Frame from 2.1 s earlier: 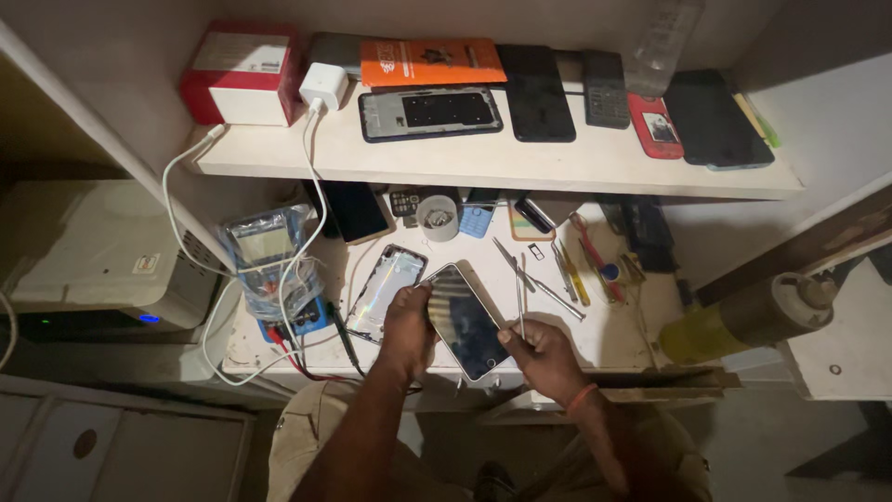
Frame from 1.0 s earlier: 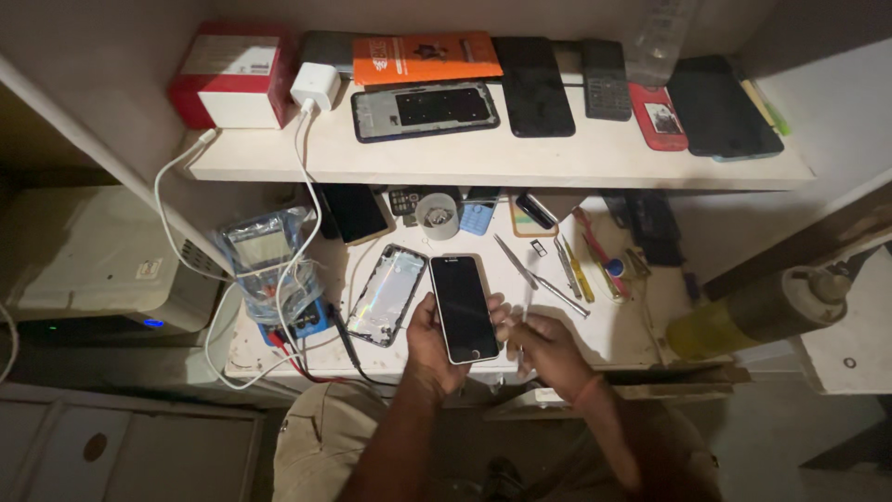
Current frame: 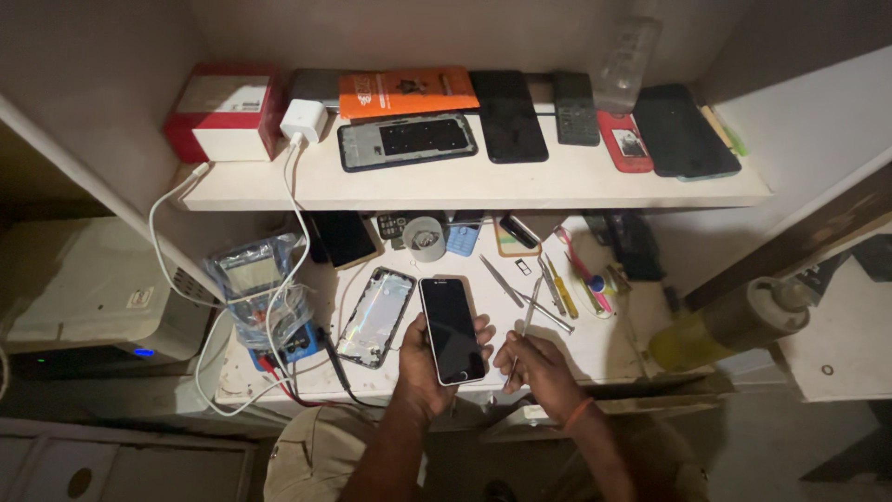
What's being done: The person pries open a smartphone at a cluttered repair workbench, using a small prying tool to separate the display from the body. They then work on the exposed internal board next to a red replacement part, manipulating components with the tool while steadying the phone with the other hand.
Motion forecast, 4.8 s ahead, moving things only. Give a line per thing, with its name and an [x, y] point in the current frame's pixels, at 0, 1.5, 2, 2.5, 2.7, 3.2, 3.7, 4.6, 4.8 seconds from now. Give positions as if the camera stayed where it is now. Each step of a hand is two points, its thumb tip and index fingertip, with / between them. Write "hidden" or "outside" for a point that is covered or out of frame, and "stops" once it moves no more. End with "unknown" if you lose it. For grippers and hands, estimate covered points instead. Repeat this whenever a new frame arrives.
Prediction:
left hand: [424, 312]/[466, 309] [422, 314]/[466, 309] [416, 312]/[465, 308] [415, 306]/[475, 323] [408, 308]/[472, 327] [430, 305]/[473, 328] [431, 307]/[476, 327] [431, 306]/[484, 325] [432, 306]/[485, 325]
right hand: [514, 335]/[502, 362] [513, 334]/[501, 363] [513, 334]/[501, 363] [491, 333]/[479, 328] [473, 337]/[466, 332] [470, 330]/[466, 328] [470, 331]/[466, 327] [472, 341]/[469, 354] [474, 345]/[469, 354]

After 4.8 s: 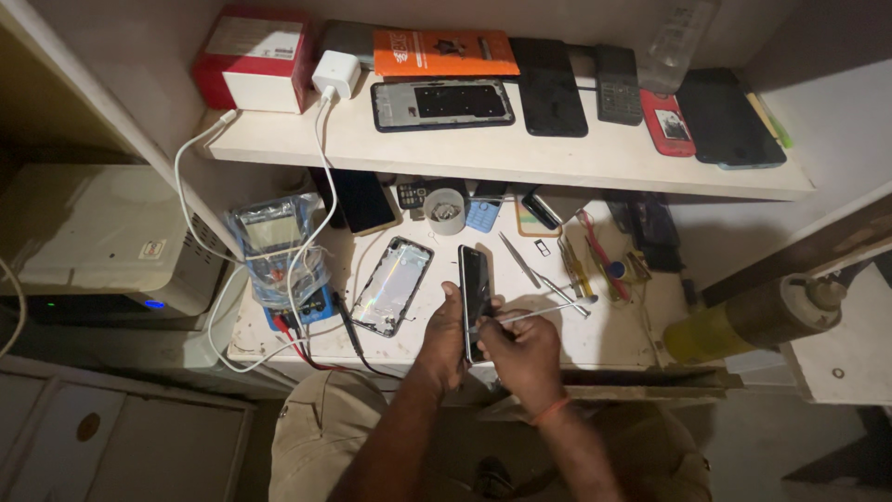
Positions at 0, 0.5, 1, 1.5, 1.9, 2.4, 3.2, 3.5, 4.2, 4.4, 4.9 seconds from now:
thin metal prying tool: [530, 315] [526, 310] [530, 313] [534, 317] [512, 315] [529, 313] [548, 368] [553, 361] [548, 347] [551, 347] [540, 358]
left hand: [444, 282]/[496, 304] [460, 278]/[497, 304] [461, 281]/[486, 291] [467, 279]/[494, 302] [473, 283]/[492, 289] stops
right hand: [484, 323]/[479, 332] [481, 322]/[479, 329] [473, 336]/[476, 342] [486, 328]/[485, 335] [481, 334]/[486, 337] [495, 322]/[492, 329] [499, 349]/[500, 355] [501, 351]/[500, 358] [497, 353]/[502, 357] [496, 351]/[498, 358] [495, 372]/[493, 366]

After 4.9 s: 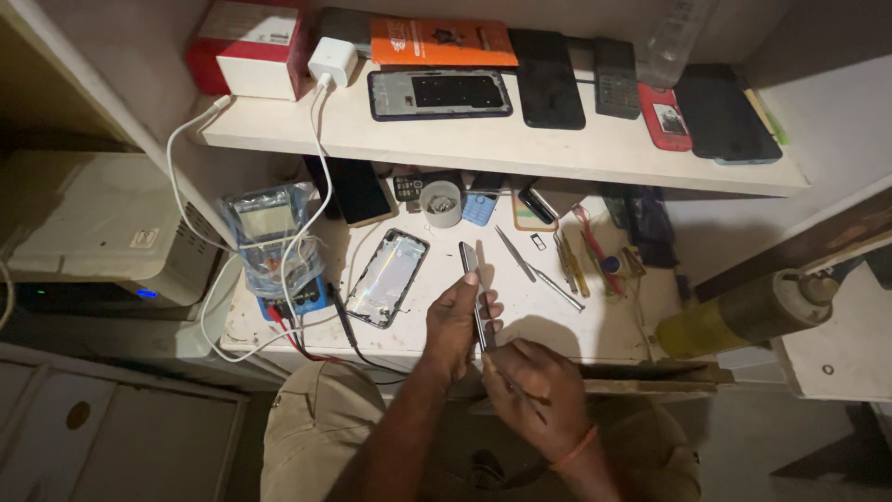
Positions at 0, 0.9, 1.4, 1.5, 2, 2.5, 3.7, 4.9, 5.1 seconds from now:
thin metal prying tool: [534, 352] [510, 373] [528, 357] [557, 352] [561, 351] [565, 349] [561, 319] [526, 325] [533, 332]
left hand: [473, 274]/[486, 286] [477, 277]/[489, 287] [481, 277]/[490, 296] [481, 278]/[491, 296] [485, 284]/[491, 292] [490, 292]/[493, 295] stops
right hand: [489, 365]/[487, 359] [496, 363]/[496, 357] [499, 352]/[498, 351] [501, 347]/[499, 351] [502, 364]/[504, 360] [519, 341]/[515, 338] [507, 315]/[502, 314] [500, 322]/[496, 314] [500, 331]/[488, 320]

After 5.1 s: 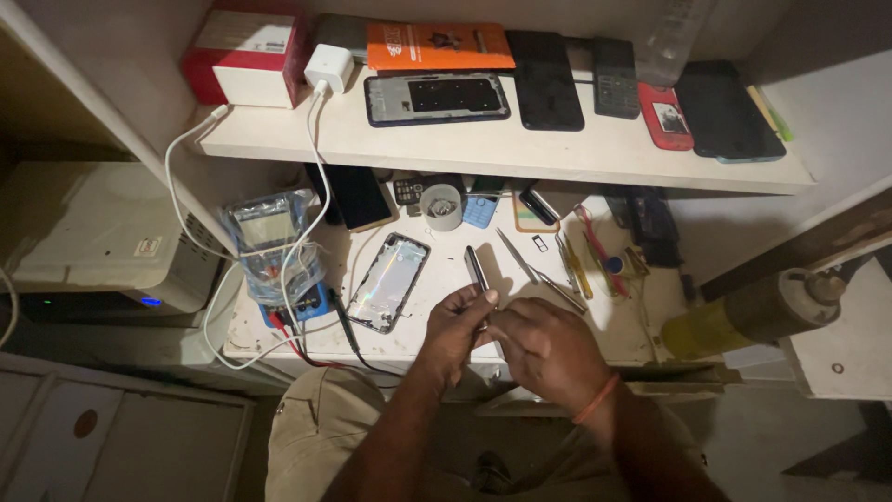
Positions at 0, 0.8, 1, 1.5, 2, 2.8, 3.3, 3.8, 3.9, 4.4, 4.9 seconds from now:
black-screen smartphone with silver rim: [482, 286] [481, 299] [477, 299] [472, 299] [469, 298] [459, 299] stops
thin metal prying tool: [536, 335] [565, 364] [562, 372] [558, 364] [544, 332] [556, 368] [548, 367] [510, 341] [509, 342] [560, 388] [558, 369]
left hand: [493, 293]/[491, 296] [483, 288]/[491, 291] [473, 284]/[488, 297] [459, 275]/[486, 292] [457, 277]/[480, 287] [426, 272]/[475, 286] [427, 274]/[475, 286] [438, 276]/[478, 286] [438, 276]/[478, 288] [429, 273]/[474, 287] [428, 272]/[474, 288]
right hand: [504, 334]/[491, 323] [519, 357]/[516, 350] [519, 365]/[513, 352] [513, 356]/[506, 347] [508, 353]/[502, 351] [505, 354]/[501, 343] [500, 353]/[497, 345] [509, 368]/[496, 356] [513, 380]/[495, 358] [508, 367]/[504, 347] [514, 356]/[511, 346]

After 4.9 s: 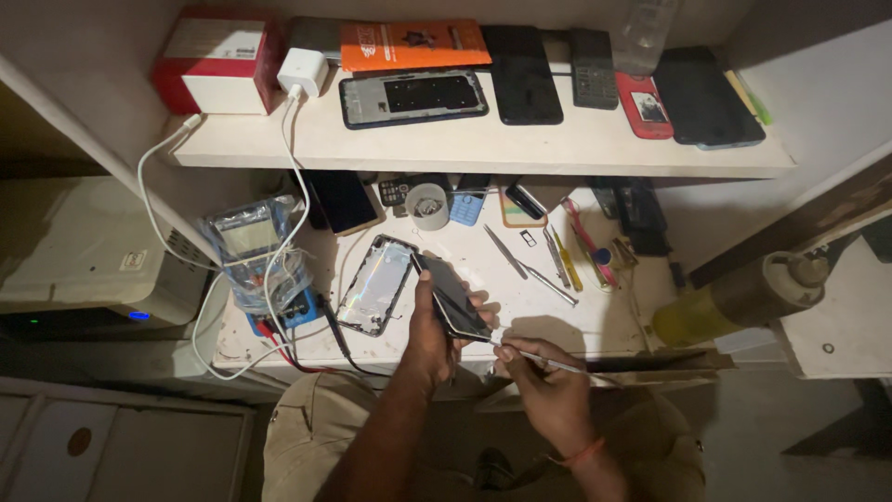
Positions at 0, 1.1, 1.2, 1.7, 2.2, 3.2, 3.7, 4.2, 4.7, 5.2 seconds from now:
thin metal prying tool: [552, 363] [543, 363] [543, 365] [548, 347] [547, 344] [546, 346] [546, 347] [546, 348] [546, 349] [515, 305]
right hand: [508, 352]/[505, 342] [505, 354]/[499, 343] [507, 356]/[499, 344] [513, 341]/[503, 336] [506, 337]/[500, 333] [500, 333]/[488, 331] [498, 335]/[491, 333] [495, 331]/[487, 333] [496, 333]/[491, 334] [510, 319]/[533, 332]

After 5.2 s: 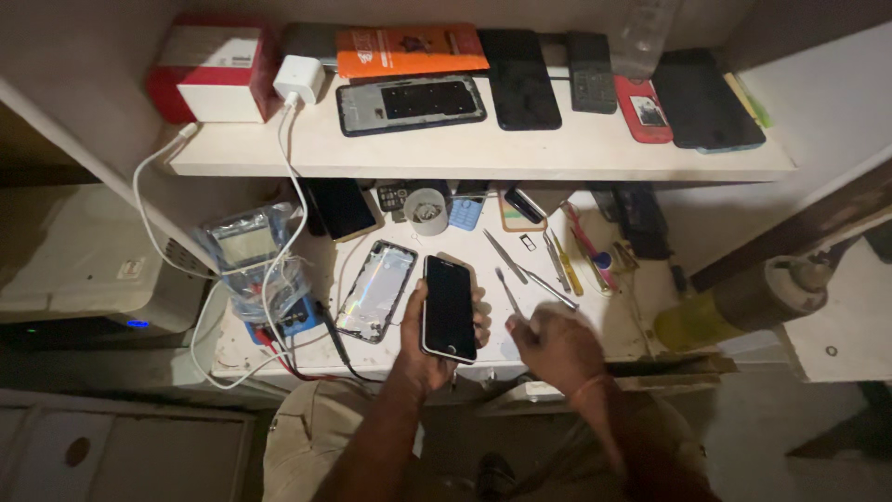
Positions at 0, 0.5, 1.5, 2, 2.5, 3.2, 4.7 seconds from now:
black-screen smartphone with silver rim: [449, 308] [457, 309] [466, 304] [465, 303] [472, 310] [480, 312] [472, 322]
left hand: [418, 278]/[478, 293] [431, 284]/[478, 296] [449, 282]/[481, 289] [461, 290]/[486, 297] [470, 296]/[490, 298] [475, 298]/[492, 301] [451, 275]/[480, 289]
right hand: [510, 324]/[533, 336] [452, 361]/[459, 333] [488, 347]/[489, 317] [490, 353]/[499, 342] [495, 355]/[495, 339] [505, 356]/[503, 348] [487, 376]/[493, 370]

